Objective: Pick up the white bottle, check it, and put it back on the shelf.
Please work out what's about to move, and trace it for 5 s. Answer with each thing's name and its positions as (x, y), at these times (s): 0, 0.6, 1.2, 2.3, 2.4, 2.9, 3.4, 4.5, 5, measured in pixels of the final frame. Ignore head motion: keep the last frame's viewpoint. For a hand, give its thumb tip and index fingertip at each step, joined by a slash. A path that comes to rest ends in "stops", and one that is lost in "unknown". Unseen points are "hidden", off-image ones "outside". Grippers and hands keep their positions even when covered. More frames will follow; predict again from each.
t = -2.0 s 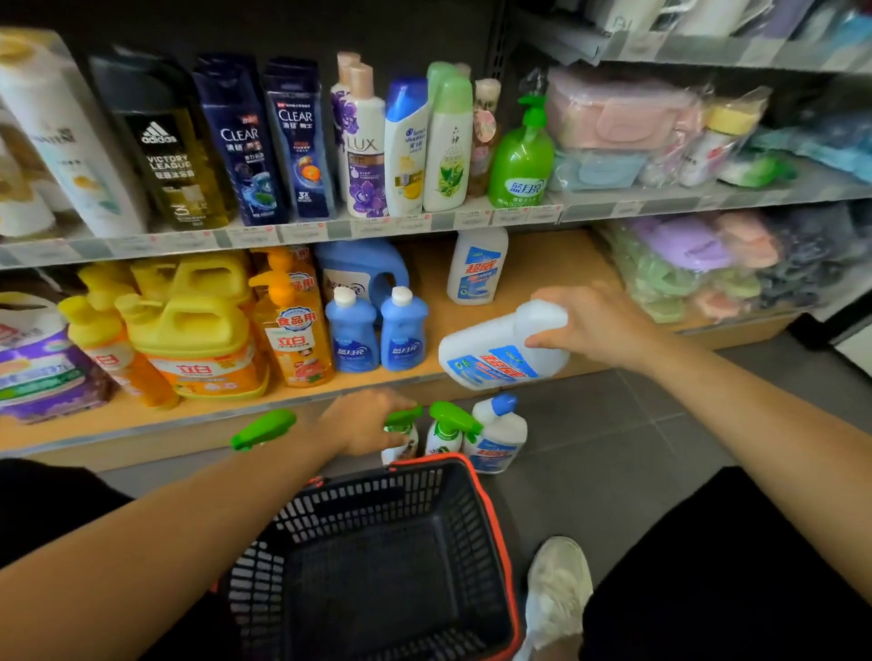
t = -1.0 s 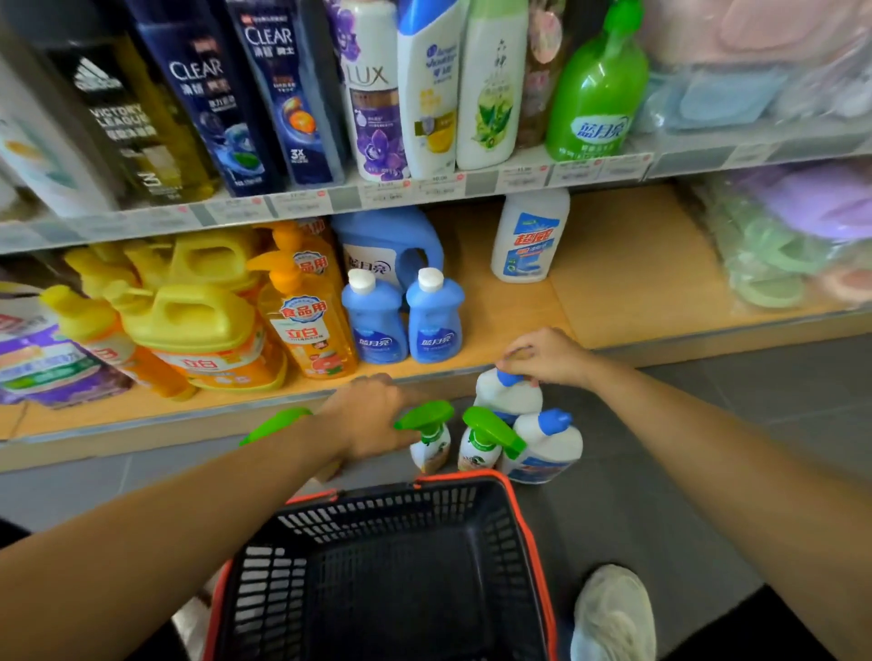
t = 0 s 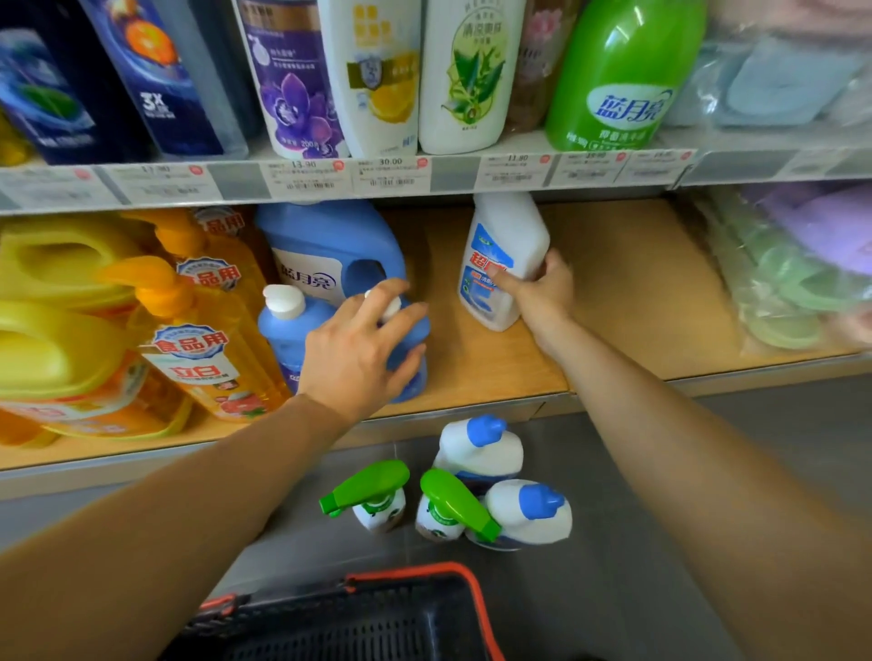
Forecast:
white cleaner bottle with blue cap: (501, 259) (508, 336) (295, 540) outside outside outside outside (85, 602) outside
left hand: (417, 342)/(417, 311) (411, 349)/(420, 289) (399, 557)/(385, 373) outside/(243, 610) outside/(253, 605) outside/(263, 572) outside/(268, 567) (157, 527)/(71, 591) outside/(246, 539)
right hand: (488, 272)/(520, 259) (517, 367)/(531, 325) (450, 507)/(447, 378) (347, 467)/(376, 467) (351, 506)/(362, 452) (379, 485)/(374, 468) (419, 476)/(361, 381) (314, 591)/(347, 451) outside/(237, 578)

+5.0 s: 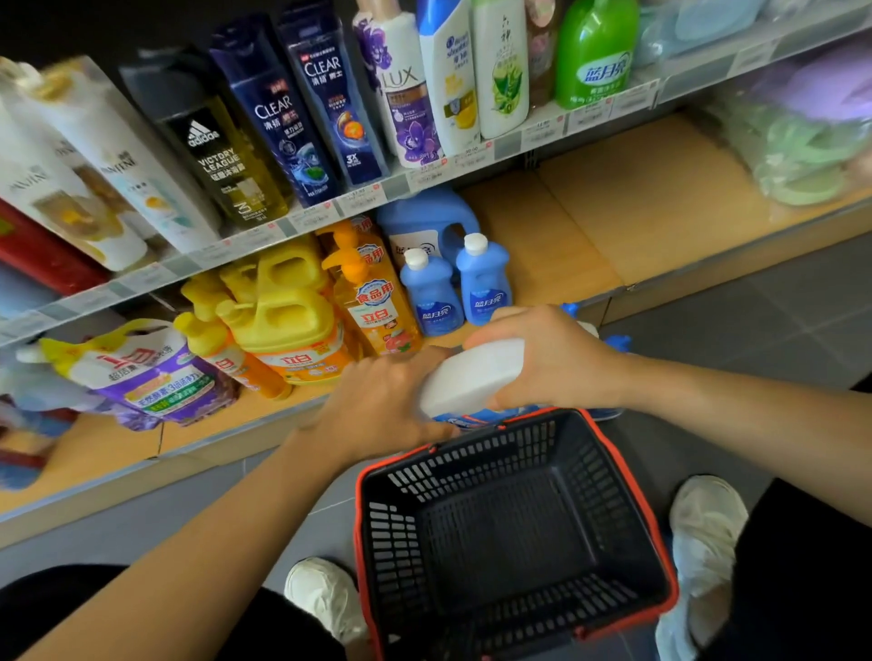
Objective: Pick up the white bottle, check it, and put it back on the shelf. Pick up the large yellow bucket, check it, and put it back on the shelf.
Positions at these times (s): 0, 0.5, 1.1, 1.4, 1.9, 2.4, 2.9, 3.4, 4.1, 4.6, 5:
white cleaner bottle with blue cap: (471, 383) (457, 329) (476, 336) (480, 335) (437, 319) (416, 281) (474, 341) (443, 409) (438, 415) (453, 427) (453, 427)
large yellow detergent jug: (290, 339) (290, 339) (290, 339) (290, 339) (290, 339) (290, 339) (290, 339) (290, 339) (289, 354) (271, 371) (350, 371)
left hand: (461, 427)/(458, 348) (457, 384)/(432, 320) (461, 390)/(438, 320) (459, 388)/(437, 319) (436, 348)/(418, 304) (411, 303)/(408, 282) (418, 386)/(419, 367) (327, 356)/(324, 331) (291, 336)/(281, 318) (266, 331)/(268, 324) (254, 302)/(260, 290)
right hand: (489, 401)/(465, 352) (493, 341)/(483, 264) (501, 303)/(498, 286) (517, 277)/(501, 276) (525, 300)/(512, 254) (500, 372)/(485, 345) (516, 311)/(521, 313) (434, 400)/(449, 381) (432, 410)/(430, 398) (346, 367)/(339, 300) (384, 399)/(367, 324)

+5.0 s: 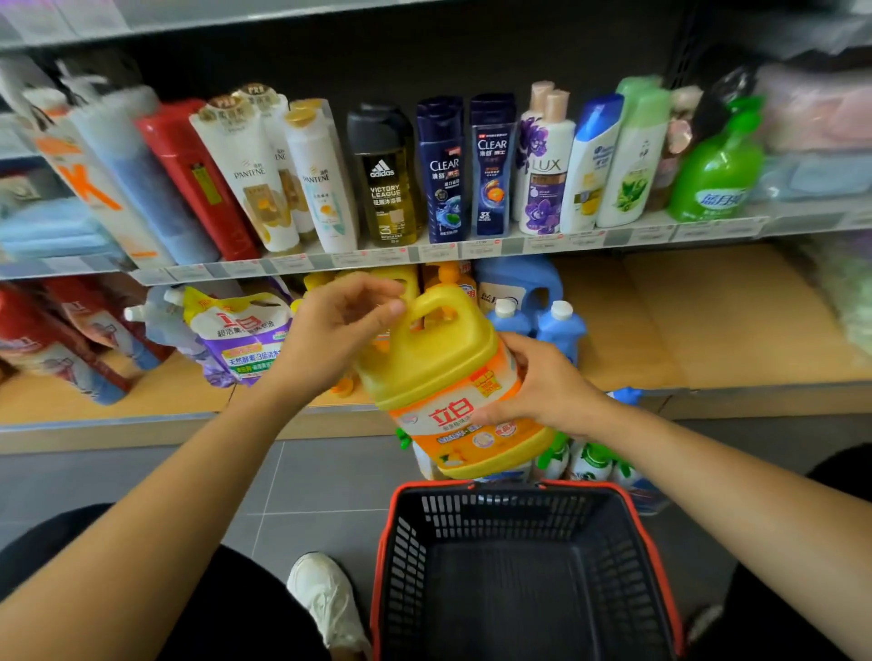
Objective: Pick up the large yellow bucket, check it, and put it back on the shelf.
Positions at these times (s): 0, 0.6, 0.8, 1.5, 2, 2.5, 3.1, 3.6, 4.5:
large yellow detergent jug: (454, 384) (535, 376) (544, 374) (535, 364) (532, 388) (525, 387) (525, 387) (530, 371) (517, 400)
left hand: (400, 307)/(403, 299) (449, 309)/(466, 292) (475, 289)/(488, 283) (468, 298)/(468, 281) (483, 295)/(499, 279) (460, 302)/(467, 326) (470, 315)/(474, 296) (455, 312)/(459, 286) (531, 376)/(485, 373)
right hand: (473, 417)/(470, 351) (569, 407)/(557, 353) (587, 399)/(545, 354) (555, 401)/(563, 335) (574, 399)/(541, 354) (554, 408)/(543, 346) (557, 400)/(542, 352) (564, 387)/(549, 339) (528, 442)/(529, 359)

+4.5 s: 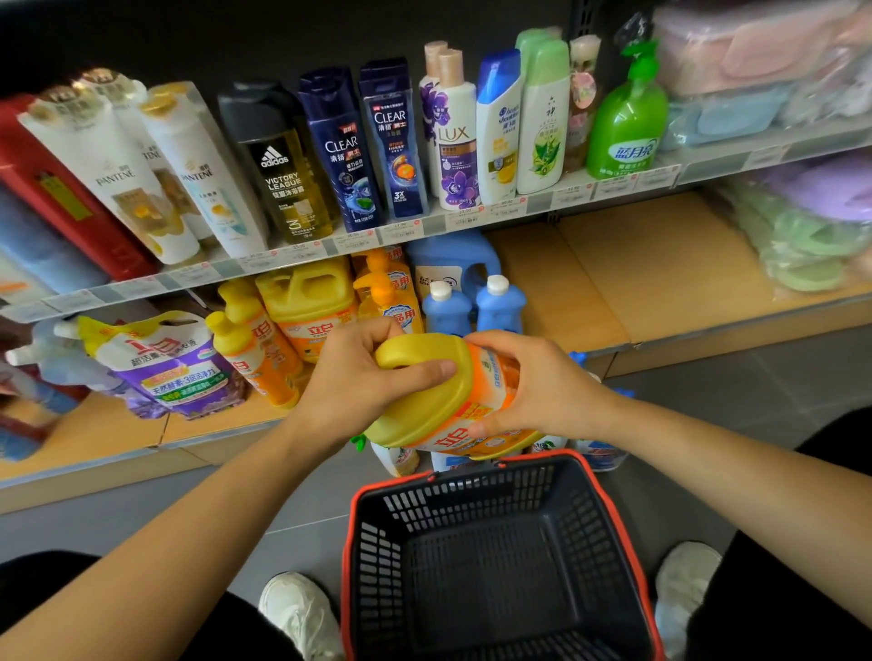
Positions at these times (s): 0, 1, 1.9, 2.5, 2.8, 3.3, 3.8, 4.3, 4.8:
large yellow detergent jug: (443, 393) (465, 326) (444, 377) (445, 363) (429, 361) (430, 375) (413, 355) (384, 355) (299, 432)
left hand: (452, 365)/(407, 368) (407, 382)/(394, 315) (446, 419)/(426, 331) (440, 405)/(408, 326) (433, 392)/(396, 311) (429, 391)/(405, 321) (398, 358)/(380, 317) (345, 370)/(327, 317) (236, 439)/(244, 406)
right hand: (464, 432)/(455, 345) (506, 345)/(513, 248) (465, 390)/(438, 353) (488, 366)/(479, 293) (498, 351)/(488, 294) (494, 336)/(484, 287) (477, 415)/(464, 380) (452, 373)/(435, 363) (340, 405)/(340, 382)

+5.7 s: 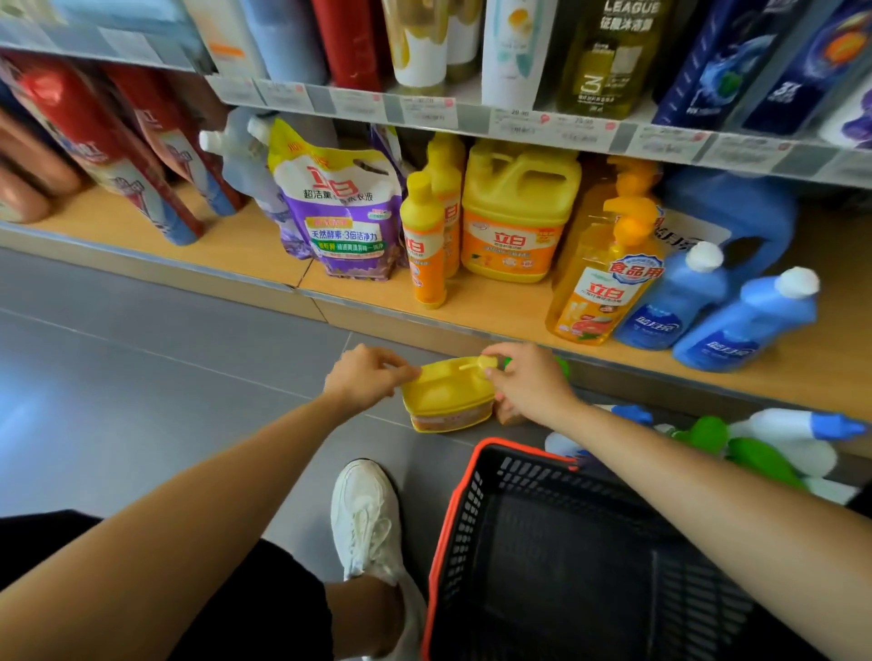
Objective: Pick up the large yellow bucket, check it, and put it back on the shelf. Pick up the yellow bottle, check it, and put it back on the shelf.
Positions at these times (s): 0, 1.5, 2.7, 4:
large yellow detergent jug: (451, 394) outside stops
slim yellow bottle with orange label: (424, 241) (669, 322) (688, 351) (734, 518)
left hand: (418, 364)/(410, 369) (667, 265)/(603, 214) (664, 310)/(664, 242) (781, 430)/(845, 374)
right hand: (490, 365)/(481, 351) (718, 486)/(664, 407) (786, 436)/(655, 470) (685, 528)/(684, 425)

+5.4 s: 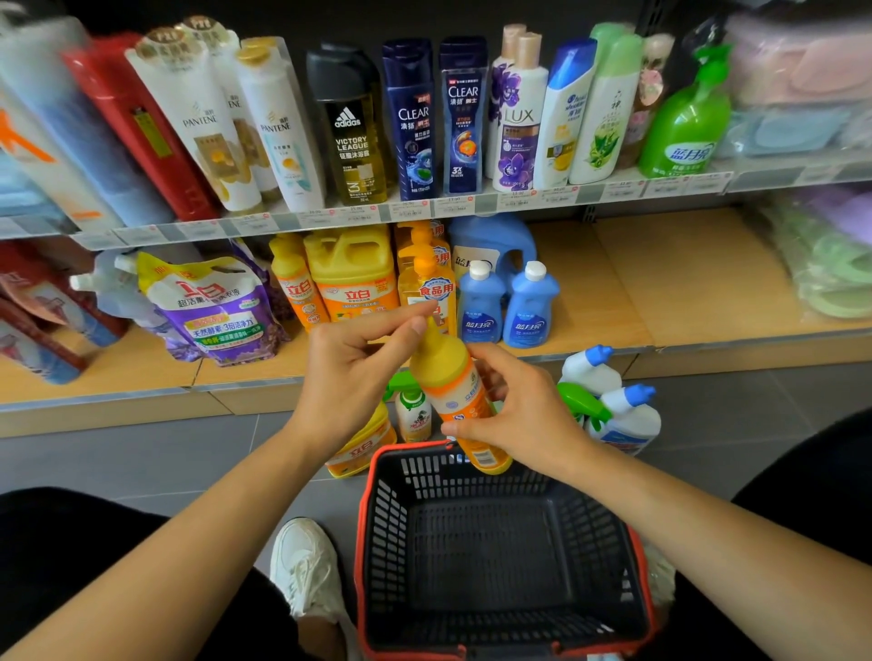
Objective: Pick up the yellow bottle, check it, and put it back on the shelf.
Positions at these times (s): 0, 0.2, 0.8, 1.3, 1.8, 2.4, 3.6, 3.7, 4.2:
slim yellow bottle with orange label: (458, 395) (458, 395) (468, 378) (491, 321) (427, 405) (448, 400) (448, 384) (443, 383) (397, 341)
left hand: (415, 321)/(428, 297) (426, 337)/(429, 299) (407, 341)/(415, 292) (473, 417)/(459, 376) (467, 406)/(453, 345) (488, 411)/(470, 343) (401, 321)/(402, 303) (414, 344)/(410, 305) (331, 322)/(319, 296)
right hand: (439, 426)/(452, 341) (439, 425)/(452, 342) (456, 392)/(466, 343) (504, 317)/(496, 305) (469, 363)/(458, 336) (455, 369)/(454, 343) (441, 412)/(443, 342) (443, 411)/(443, 342) (471, 380)/(466, 359)

